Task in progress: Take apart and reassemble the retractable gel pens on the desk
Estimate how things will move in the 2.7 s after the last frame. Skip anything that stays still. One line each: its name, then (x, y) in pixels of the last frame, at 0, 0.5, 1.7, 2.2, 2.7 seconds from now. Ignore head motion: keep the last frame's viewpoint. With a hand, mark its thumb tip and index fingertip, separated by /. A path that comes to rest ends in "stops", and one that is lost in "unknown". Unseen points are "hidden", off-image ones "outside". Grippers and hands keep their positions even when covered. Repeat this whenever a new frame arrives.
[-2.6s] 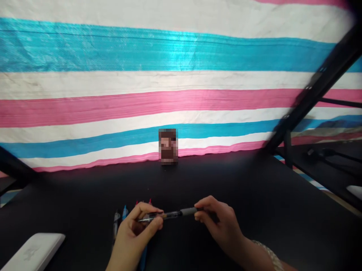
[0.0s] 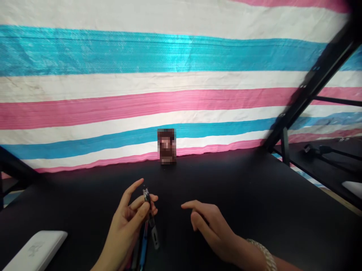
gray gel pen: (151, 218) (159, 229) (155, 221) (151, 226) (149, 228)
gray gel pen: (115, 238) (115, 238) (115, 238) (115, 238) (123, 235)
blue gel pen: (124, 212) (124, 212) (124, 212) (124, 212) (126, 241)
pink gel pen: (125, 265) (125, 265) (125, 265) (125, 265) (132, 242)
gray gel pen: (136, 252) (136, 252) (136, 252) (136, 252) (138, 238)
left hand: (150, 199)/(142, 181) (160, 206)/(152, 196) (159, 208)/(158, 193) (148, 214)/(153, 199) outside/(157, 232)
right hand: (190, 214)/(181, 210) (191, 211)/(183, 210) (192, 204)/(186, 205) (192, 204)/(187, 206) (192, 200)/(187, 202)

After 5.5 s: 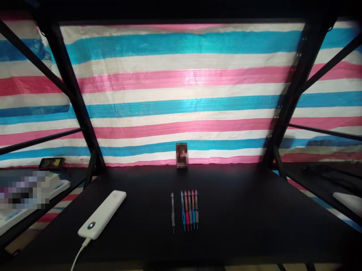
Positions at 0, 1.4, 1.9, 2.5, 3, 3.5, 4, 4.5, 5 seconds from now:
gray gel pen: (173, 212) (173, 212) (173, 212) (179, 196) (184, 200) (182, 198) stops

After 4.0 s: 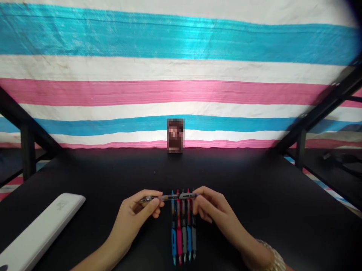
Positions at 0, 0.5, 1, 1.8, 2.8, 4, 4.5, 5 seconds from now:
left hand: (159, 198)/(161, 196) (158, 201)/(163, 197) (158, 199)/(162, 195) (151, 191)/(151, 192) (152, 191)/(151, 192) (155, 196)/(155, 197) (155, 195)/(155, 197) (155, 199)/(156, 199)
right hand: (194, 195)/(192, 205) (195, 192)/(197, 204) (194, 193)/(196, 203) (215, 190)/(216, 190) (215, 192)/(216, 191) (197, 202)/(196, 196) (194, 206)/(194, 208) (196, 206)/(206, 223)

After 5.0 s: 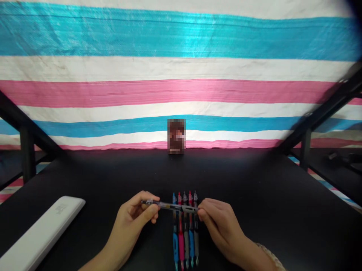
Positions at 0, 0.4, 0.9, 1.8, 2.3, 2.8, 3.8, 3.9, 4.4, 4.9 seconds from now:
gray gel pen: (173, 206) (171, 206) (150, 198) (149, 216) (147, 213) (140, 210) (130, 211) (131, 206) stops
left hand: (157, 203)/(157, 202) (156, 201)/(156, 200) (142, 186)/(141, 179) (147, 188)/(144, 180) (146, 186)/(141, 177) (140, 182)/(136, 173) (135, 184)/(137, 180) (138, 183)/(139, 177) (160, 220)/(177, 221) (174, 224)/(176, 231)
right hand: (199, 210)/(209, 228) (197, 210)/(202, 231) (196, 215)/(188, 206) (196, 215)/(186, 207) (196, 214)/(186, 207) (194, 214)/(186, 209) (200, 175)/(194, 169) (198, 168)/(190, 160) (192, 156)/(182, 147) (195, 164)/(187, 149)

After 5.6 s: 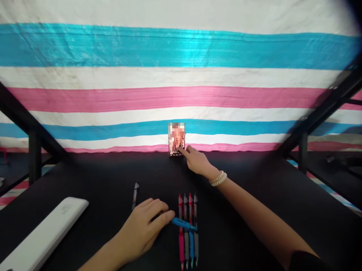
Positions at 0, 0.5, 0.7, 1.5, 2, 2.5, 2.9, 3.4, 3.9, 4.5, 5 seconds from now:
blue gel pen: (169, 219) (171, 211) (172, 211) (165, 206) (166, 209) (166, 209) (168, 210) (162, 203) (166, 205) (171, 206) (171, 208)
left hand: (162, 218)/(174, 215) (162, 214)/(176, 203) (168, 210)/(175, 201) (160, 210)/(167, 207) (162, 212)/(170, 209) (163, 212)/(169, 206) (164, 214)/(172, 207) (161, 209)/(168, 202) (163, 212)/(170, 204) (168, 211)/(165, 210) (166, 210)/(165, 208)
right hand: (189, 158)/(178, 147) (190, 204)/(194, 217) (189, 212)/(195, 221) (193, 161)/(185, 148) (190, 157)/(182, 143) (189, 163)/(183, 168) (190, 180)/(183, 182) (189, 160)/(178, 150) (186, 188)/(191, 204) (195, 198)/(197, 213) (193, 202)/(195, 209)

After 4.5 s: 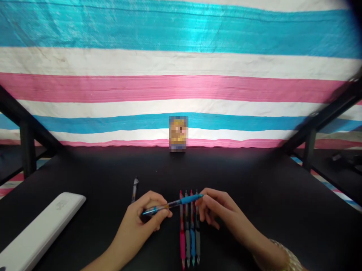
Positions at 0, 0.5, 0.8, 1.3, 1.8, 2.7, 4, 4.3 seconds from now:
blue gel pen: (173, 204) (173, 206) (174, 203) (168, 196) (176, 199) (175, 206) (173, 207) (172, 210)
left hand: (170, 209)/(166, 208) (167, 208)/(166, 206) (165, 207)/(167, 204) (158, 197)/(155, 197) (160, 203)/(158, 201) (165, 209)/(162, 206) (165, 205)/(163, 205) (165, 210)/(164, 208)
right hand: (199, 197)/(200, 212) (197, 201)/(197, 207) (197, 201)/(198, 206) (217, 192)/(218, 195) (217, 194)/(217, 196) (203, 209)/(200, 210) (198, 210)/(194, 213) (199, 212)/(203, 227)

